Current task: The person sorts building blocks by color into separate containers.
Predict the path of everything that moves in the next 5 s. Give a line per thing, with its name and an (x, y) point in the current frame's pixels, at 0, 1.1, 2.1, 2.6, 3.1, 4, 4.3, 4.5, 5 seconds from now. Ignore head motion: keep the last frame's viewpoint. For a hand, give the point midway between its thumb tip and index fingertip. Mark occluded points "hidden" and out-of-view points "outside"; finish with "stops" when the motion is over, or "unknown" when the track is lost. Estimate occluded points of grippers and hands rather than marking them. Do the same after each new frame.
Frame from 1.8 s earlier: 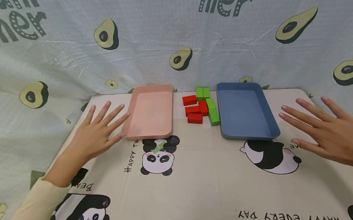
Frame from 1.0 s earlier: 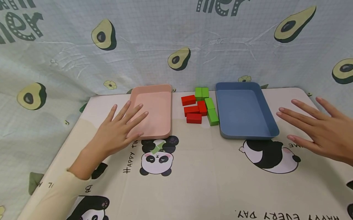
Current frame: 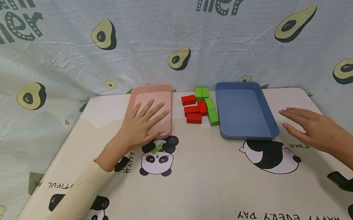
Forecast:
red block: (194, 119) (194, 119) (194, 119) (194, 119) (197, 123) (200, 127) (201, 122) (203, 121) (207, 118)
left hand: (164, 121) (188, 115) (194, 116) (192, 118) (194, 119) (199, 127) (201, 124) (203, 121) (207, 118)
right hand: (279, 120) (273, 112) (267, 113) stops

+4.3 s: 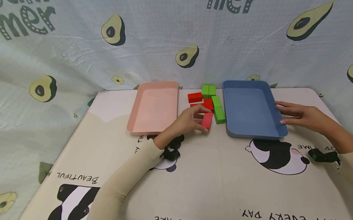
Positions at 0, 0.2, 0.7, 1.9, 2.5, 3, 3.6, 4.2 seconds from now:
red block: (207, 120) (209, 119) (213, 116) (228, 111) (235, 110) (241, 108) (247, 107) (252, 107)
left hand: (207, 122) (209, 119) (213, 117) (228, 111) (234, 110) (241, 108) (246, 108) (252, 108)

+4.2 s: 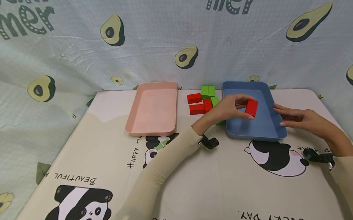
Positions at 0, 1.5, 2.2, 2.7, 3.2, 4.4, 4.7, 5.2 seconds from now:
red block: (252, 108) (258, 113) (260, 115) (263, 113) (261, 112) stops
left hand: (251, 109) (258, 114) (258, 115) (261, 113) (260, 112) (260, 111) (261, 105) (249, 100)

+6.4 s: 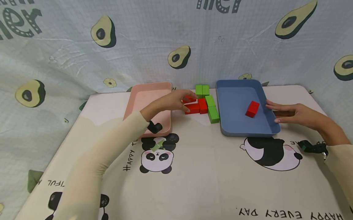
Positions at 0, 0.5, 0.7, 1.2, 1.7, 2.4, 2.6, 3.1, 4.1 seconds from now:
red block: (192, 109) (192, 111) (193, 114) (195, 115) (194, 115) (194, 114) (195, 114) (200, 114) (210, 113)
left hand: (191, 105) (190, 109) (191, 112) (194, 112) (194, 114) (194, 114) (195, 114) (202, 114) (211, 114)

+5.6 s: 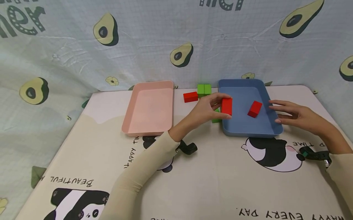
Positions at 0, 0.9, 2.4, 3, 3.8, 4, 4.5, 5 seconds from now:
red block: (227, 107) (233, 107) (243, 106) (243, 102) stops
left hand: (228, 107) (234, 106) (244, 107) (245, 103) stops

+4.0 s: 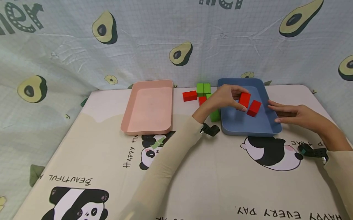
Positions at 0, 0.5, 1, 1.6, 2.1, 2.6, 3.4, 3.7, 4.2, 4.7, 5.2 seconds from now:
left hand: (245, 102) (245, 103) (244, 102) (245, 102) (244, 102) (246, 101) (249, 102) (249, 101) (237, 92) (217, 95) (206, 100)

